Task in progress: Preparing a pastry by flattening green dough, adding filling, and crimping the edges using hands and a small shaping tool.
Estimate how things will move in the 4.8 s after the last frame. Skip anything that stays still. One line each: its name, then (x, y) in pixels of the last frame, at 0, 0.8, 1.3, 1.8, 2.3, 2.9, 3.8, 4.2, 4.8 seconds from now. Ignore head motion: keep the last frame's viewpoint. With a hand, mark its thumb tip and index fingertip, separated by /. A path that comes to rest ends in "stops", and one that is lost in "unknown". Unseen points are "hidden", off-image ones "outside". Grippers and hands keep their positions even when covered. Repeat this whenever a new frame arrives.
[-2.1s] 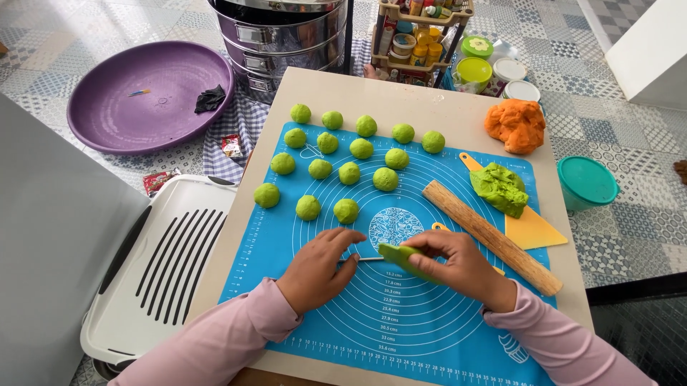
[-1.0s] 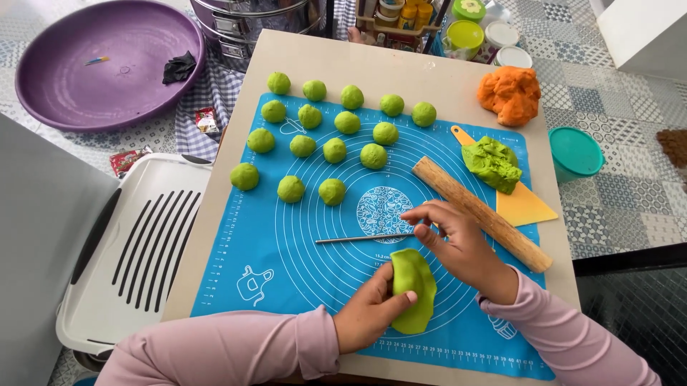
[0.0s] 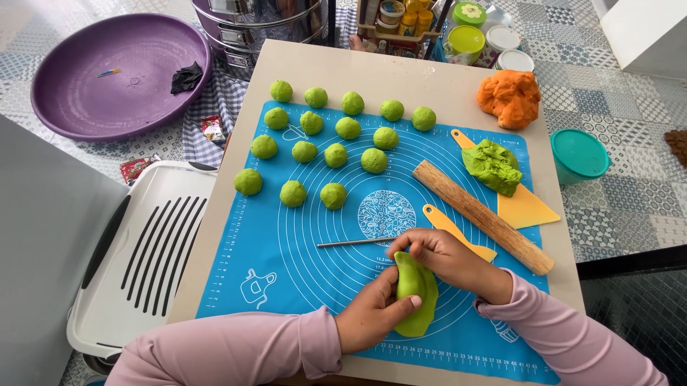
green dough dumpling wrapper: (415, 295) (414, 292) (415, 284) (416, 295) (415, 287) (414, 297) (402, 274) (406, 276) (398, 280)
left hand: (420, 300)/(421, 280) (418, 297)/(421, 273) (425, 304)/(424, 279) (423, 300)/(428, 282) (423, 298)/(425, 284) (421, 296)/(427, 277) (409, 291)/(395, 255) (408, 294)/(405, 275) (409, 297)/(409, 276)
right hand: (413, 246)/(387, 258) (411, 254)/(385, 241) (422, 269)/(408, 262) (402, 253)/(406, 263) (416, 252)/(387, 248) (404, 257)/(406, 265) (414, 255)/(416, 256) (423, 253)/(421, 254) (422, 276)/(416, 269)

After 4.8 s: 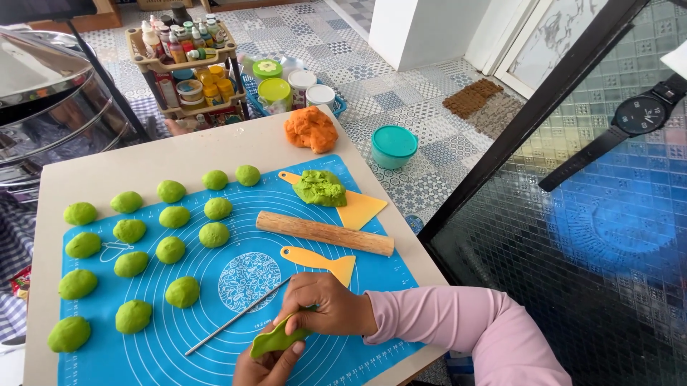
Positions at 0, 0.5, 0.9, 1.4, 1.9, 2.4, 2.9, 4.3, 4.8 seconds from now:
green dough dumpling wrapper: (277, 339) (302, 345) (297, 331) (303, 346) (300, 345) (296, 342) (296, 344) (297, 337) (292, 337)
left hand: (302, 344)/(297, 323) (302, 346)/(301, 355) (308, 343)/(307, 320) (315, 349)/(313, 342) (313, 351)/(313, 342) (308, 348)/(310, 333) (306, 347)/(307, 332) stops
right hand: (282, 328)/(276, 324) (278, 329)/(277, 325) (282, 301)/(260, 305) (275, 312)/(281, 318) (273, 316)/(269, 322) (276, 312)/(265, 308) (284, 308)/(282, 313) (282, 320)/(280, 320) (280, 313)/(270, 315)

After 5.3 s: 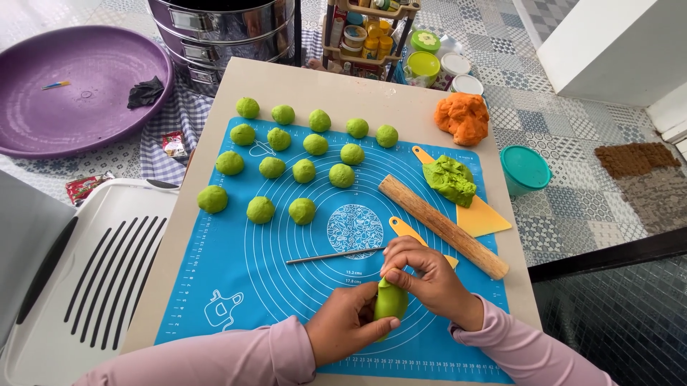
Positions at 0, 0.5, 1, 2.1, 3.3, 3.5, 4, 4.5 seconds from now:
green dough dumpling wrapper: (391, 303) (391, 302) (387, 296) (389, 294) (383, 287) (384, 289) (386, 284) (389, 294)
left hand: (400, 322)/(395, 305) (400, 321)/(395, 303) (397, 315)/(391, 300) (400, 318)/(396, 299) (395, 308)/(388, 294) (396, 311)/(388, 296) (395, 307)/(393, 284) (397, 314)/(402, 292)
right hand: (386, 274)/(381, 275) (392, 269)/(389, 270) (393, 284)/(387, 274) (390, 272)/(388, 275) (395, 277)/(394, 268) (393, 276)/(394, 273) (393, 269)/(387, 267) (395, 278)/(394, 279)

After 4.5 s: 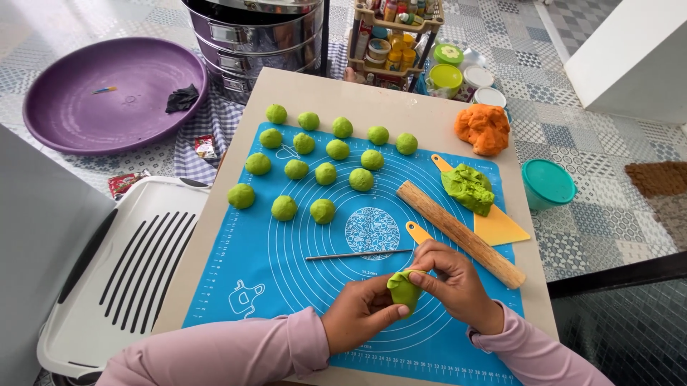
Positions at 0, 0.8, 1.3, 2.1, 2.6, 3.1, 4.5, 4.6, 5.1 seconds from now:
green dough dumpling wrapper: (404, 291) (400, 282) (395, 278) (395, 279) (396, 275) (393, 275) stops
left hand: (410, 310)/(416, 290) (405, 299)/(410, 278) (403, 295)/(408, 272) (406, 297)/(408, 271) (404, 294)/(406, 272) (401, 292)/(404, 270) (402, 296)/(404, 261) (400, 292)/(400, 259) (399, 290)/(400, 260)
right hand: (410, 276)/(409, 277) (410, 266)/(413, 259) (409, 272)/(410, 263) (407, 268)/(406, 264) (412, 263)/(406, 241) (411, 267)/(411, 260) (411, 267)/(407, 261) (414, 266)/(405, 246) (410, 269)/(414, 259)

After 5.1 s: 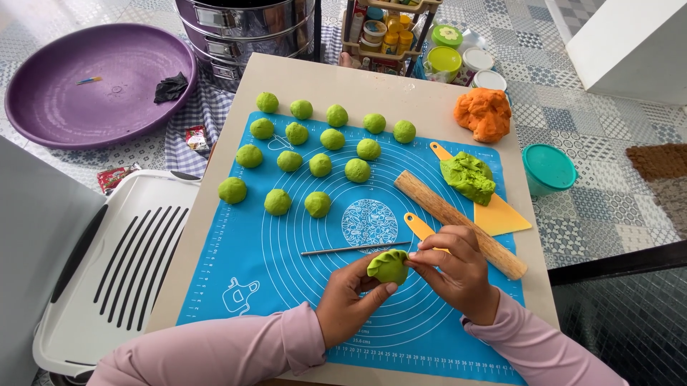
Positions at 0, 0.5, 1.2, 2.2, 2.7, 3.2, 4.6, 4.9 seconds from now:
left hand: (397, 287)/(398, 255) (395, 289)/(397, 253) (403, 292)/(404, 281) (402, 289)/(405, 270) (398, 287)/(400, 261) (399, 295)/(396, 247) (403, 290)/(410, 268) (405, 294)/(414, 274)
right hand: (408, 264)/(413, 254) (408, 259)/(404, 239) (408, 255)/(404, 254) (408, 252)/(408, 244) (412, 264)/(408, 255) (410, 258)/(401, 248) (404, 256)/(402, 259) (406, 255)/(395, 247)

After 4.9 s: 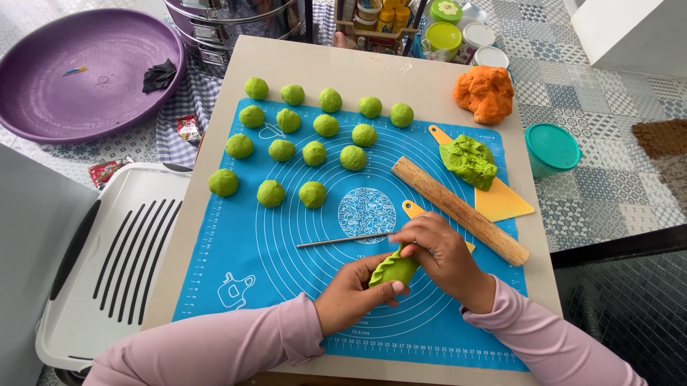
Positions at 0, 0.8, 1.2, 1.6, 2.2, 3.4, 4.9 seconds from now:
green dough dumpling wrapper: (393, 270) (383, 260) (387, 262) (388, 264) (387, 264) (383, 259) (382, 256)
left hand: (402, 286)/(412, 265) (393, 272)/(397, 246) (398, 281)/(400, 242) (398, 285)/(398, 245) (396, 278)/(401, 247) (392, 275)/(399, 248) (389, 272)/(392, 242)
right hand: (403, 245)/(392, 238) (403, 252)/(399, 241) (403, 248)/(415, 243) (405, 249)/(397, 243) (403, 245)/(396, 246) (405, 250)/(407, 240) (406, 244)/(401, 229)

